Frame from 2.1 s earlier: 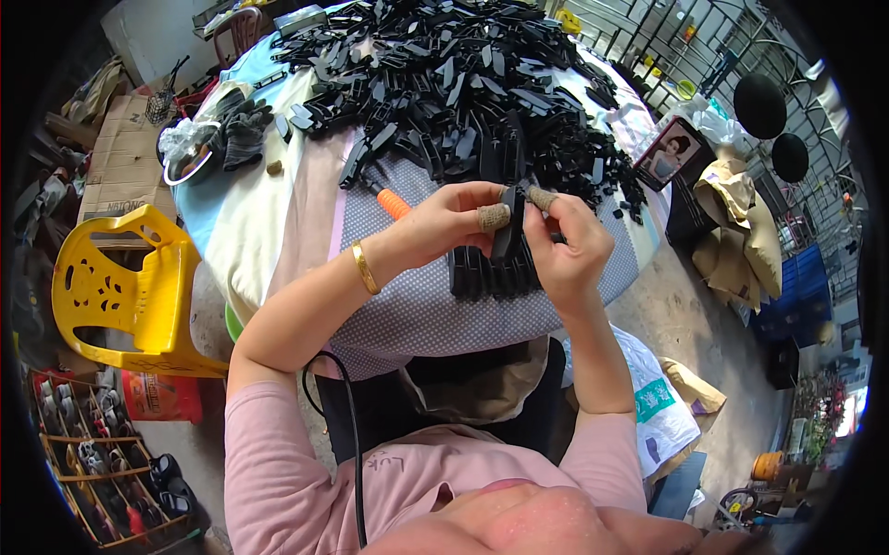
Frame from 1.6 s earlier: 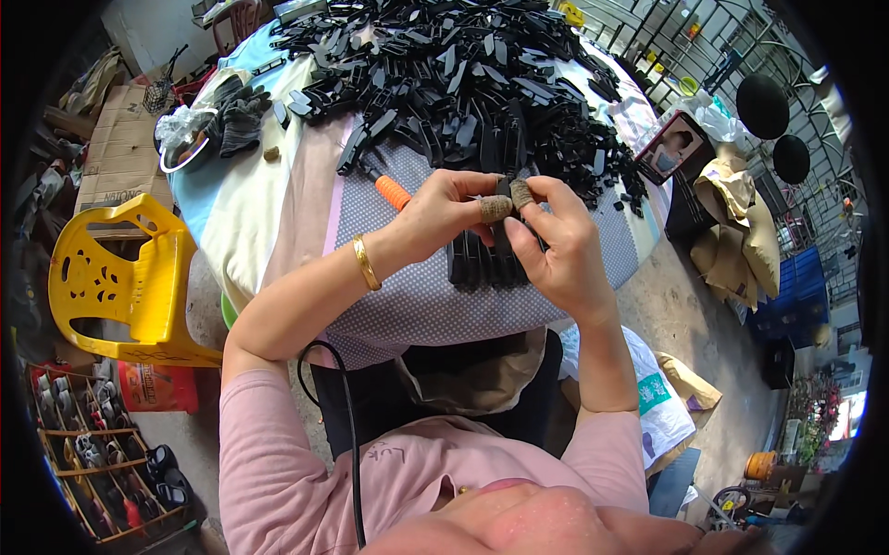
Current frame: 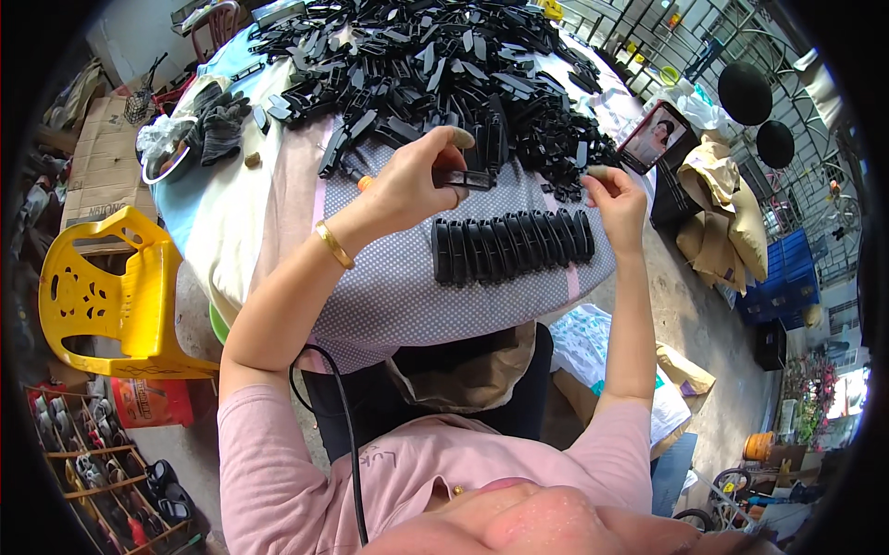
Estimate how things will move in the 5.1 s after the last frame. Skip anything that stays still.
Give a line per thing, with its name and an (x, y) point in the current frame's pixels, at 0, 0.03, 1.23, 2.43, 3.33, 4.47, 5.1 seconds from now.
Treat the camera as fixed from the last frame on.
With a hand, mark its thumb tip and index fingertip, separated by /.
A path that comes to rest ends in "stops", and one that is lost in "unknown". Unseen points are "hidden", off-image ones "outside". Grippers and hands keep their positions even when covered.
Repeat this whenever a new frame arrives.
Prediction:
orange-handled screwdriver: (365, 183) (365, 183) (365, 183) (365, 183) (365, 183) hidden (395, 163)
black plastic clip: (464, 179) (467, 182) (475, 201) (439, 252) stops
black plastic clip: hidden hidden hidden hidden (457, 176) (463, 169) (420, 247)
left hand: (460, 192)/(465, 153) (462, 194)/(464, 160) (470, 185)/(486, 163) (389, 144)/(399, 134) (468, 172)/(466, 153) (445, 136)/(461, 127) (382, 181)/(391, 163)
right hand: (586, 182)/(589, 175) (579, 178)/(580, 168) (473, 222)/(480, 194) (602, 178)/(601, 173) (481, 161)/(486, 151) (468, 171)/(480, 144) (420, 231)/(433, 217)

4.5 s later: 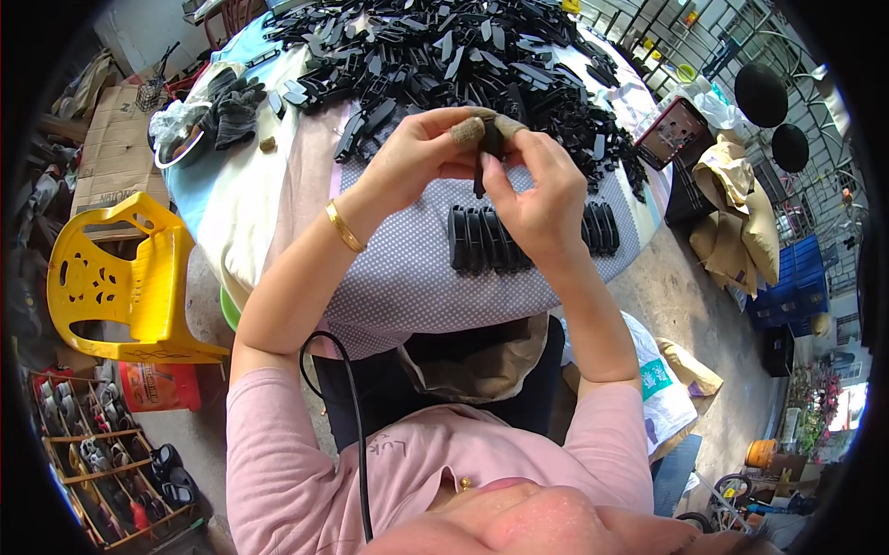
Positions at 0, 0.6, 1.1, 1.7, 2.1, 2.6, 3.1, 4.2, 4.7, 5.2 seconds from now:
orange-handled screwdriver: hidden (414, 149) (442, 148) stops
black plastic clip: (488, 155) (440, 233) stops
black plastic clip: hidden hidden hidden (467, 139) (499, 140) (506, 172) (497, 169) (429, 237) stops
left hand: (470, 123)/(484, 115) (402, 167)/(411, 149) (388, 131)/(372, 113) (453, 130)/(470, 123) (474, 154)/(504, 142) (496, 161)/(511, 144) (491, 159)/(506, 141) (415, 217)/(420, 192) (476, 144)/(485, 125) (475, 140)/(485, 136)
right hand: (491, 160)/(504, 132) (439, 218)/(453, 205) (567, 183)/(566, 170) (497, 171)/(496, 157) (521, 156)/(529, 146) (518, 162)/(526, 156) (514, 168)/(517, 152) (574, 192)/(575, 182) (566, 163)/(565, 155) (556, 179)/(556, 170)

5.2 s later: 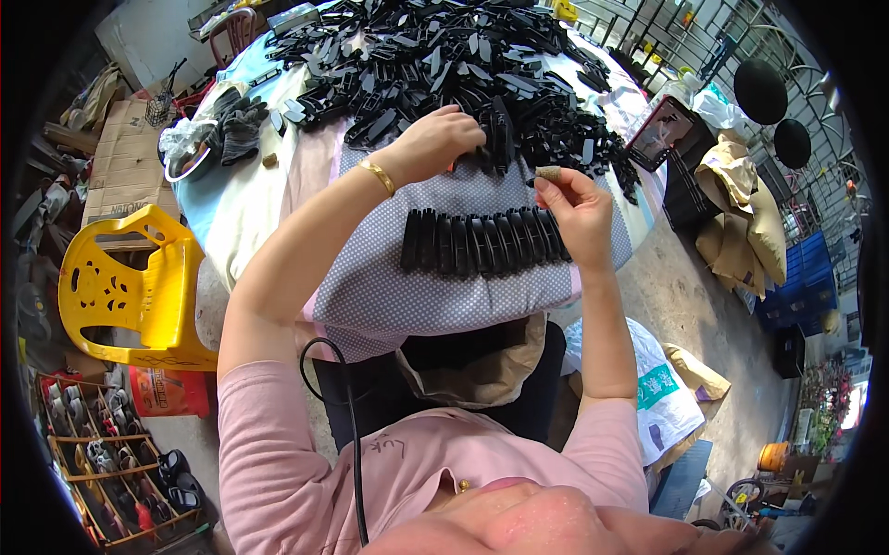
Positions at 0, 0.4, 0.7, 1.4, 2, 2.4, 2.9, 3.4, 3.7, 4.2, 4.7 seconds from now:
black plastic clip: hidden (473, 169) (462, 151) (444, 172) (444, 175) (429, 183) (380, 240) stops
black plastic clip: hidden hidden hidden hidden hidden hidden hidden hidden (409, 119) (446, 159) (445, 172)
left hand: (463, 151)/(472, 146) (477, 156)/(489, 146) (466, 154)/(488, 143) (477, 156)/(485, 154) (473, 163)/(490, 150) (436, 177)/(441, 160) (392, 218)/(400, 202) (407, 138)/(417, 129) (413, 120)/(417, 112) (467, 173)/(465, 159) (460, 171)/(469, 144)
right hand: (539, 183)/(538, 174) (504, 172)/(501, 162) (503, 162)/(505, 154) (502, 164)/(509, 155) (490, 175)/(499, 163) (511, 182)/(513, 162) (574, 183)/(578, 176) (549, 170)/(547, 160) (541, 170)/(539, 159) (486, 157)/(490, 147) (485, 169)/(486, 158)

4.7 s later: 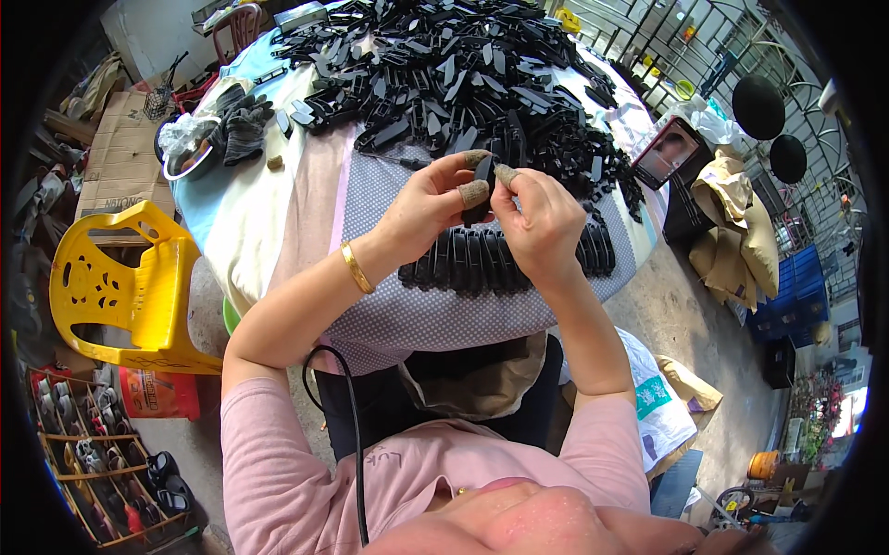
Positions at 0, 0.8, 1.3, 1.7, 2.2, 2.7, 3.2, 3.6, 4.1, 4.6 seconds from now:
black plastic clip: (479, 193) (385, 228) (392, 251) stops
black plastic clip: hidden hidden hidden hidden (383, 126) (480, 172) (465, 186) (461, 187) (368, 240) (369, 255)
left hand: (478, 186)/(486, 158) (376, 212)/(387, 199) (374, 228)/(384, 207) (386, 151)/(385, 135) (396, 131)/(392, 123) (464, 172)/(481, 153) (469, 169)/(489, 156) (461, 163)/(474, 151) (368, 219)/(378, 211) (378, 194)/(378, 185)
right hand: (504, 185)/(506, 175) (574, 192)/(572, 183) (568, 194)/(566, 187) (512, 195)/(514, 182) (500, 189)/(502, 180) (504, 167)/(508, 159) (490, 178)/(494, 168) (463, 204)/(477, 175) (586, 203)/(595, 203) (566, 175)/(564, 173)

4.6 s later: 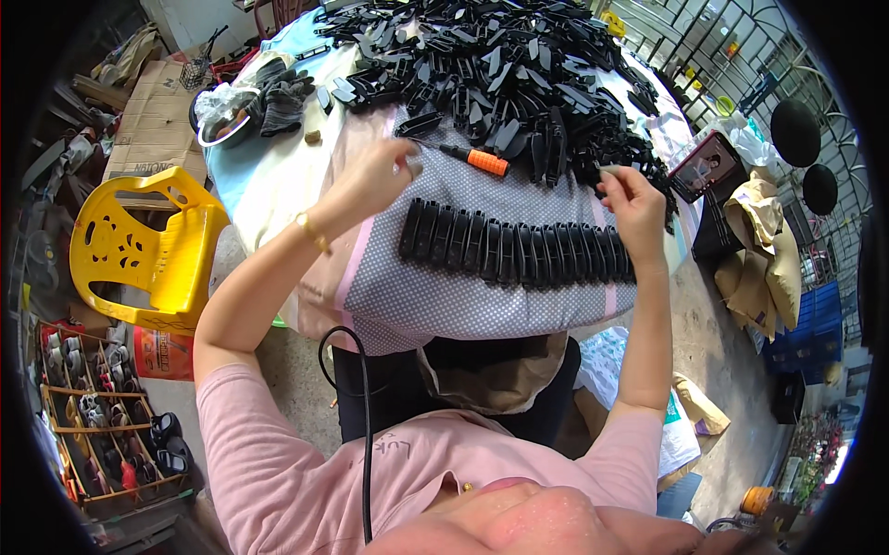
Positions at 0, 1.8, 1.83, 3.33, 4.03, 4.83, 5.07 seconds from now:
black plastic clip: hidden (487, 177) (486, 177) (383, 214) (411, 232) stops
black plastic clip: hidden hidden hidden hidden (468, 121) (484, 153) (489, 163)
left hand: (416, 177)/(416, 168) (493, 156)/(513, 150) (492, 157)/(512, 150) (385, 215)/(391, 187) (452, 115)/(469, 108) (478, 128)/(502, 122) (483, 143)/(506, 138)
right hand: (605, 178)/(602, 176) (514, 176)/(519, 162) (511, 176)/(517, 161) (599, 194)/(607, 191) (577, 138)/(573, 127) (531, 144)/(526, 126) (522, 146)/(524, 134)

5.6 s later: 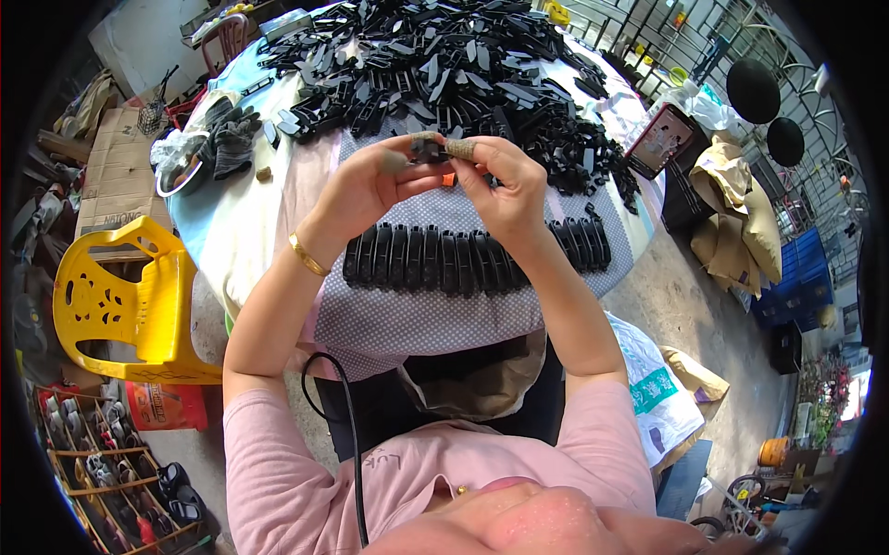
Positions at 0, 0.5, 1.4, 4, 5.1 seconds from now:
black plastic clip: (429, 150) (445, 176) (344, 184) hidden hidden
black plastic clip: hidden hidden hidden (384, 122) (449, 180)
left hand: (402, 139)/(438, 138) (434, 167)/(449, 152) (349, 177)/(360, 173) (388, 133)/(385, 112) (442, 169)/(454, 146)
right hand: (459, 163)/(455, 148) (467, 157)/(471, 146) (538, 158)/(539, 141) (772, 526)/(774, 534) (468, 165)/(473, 156)

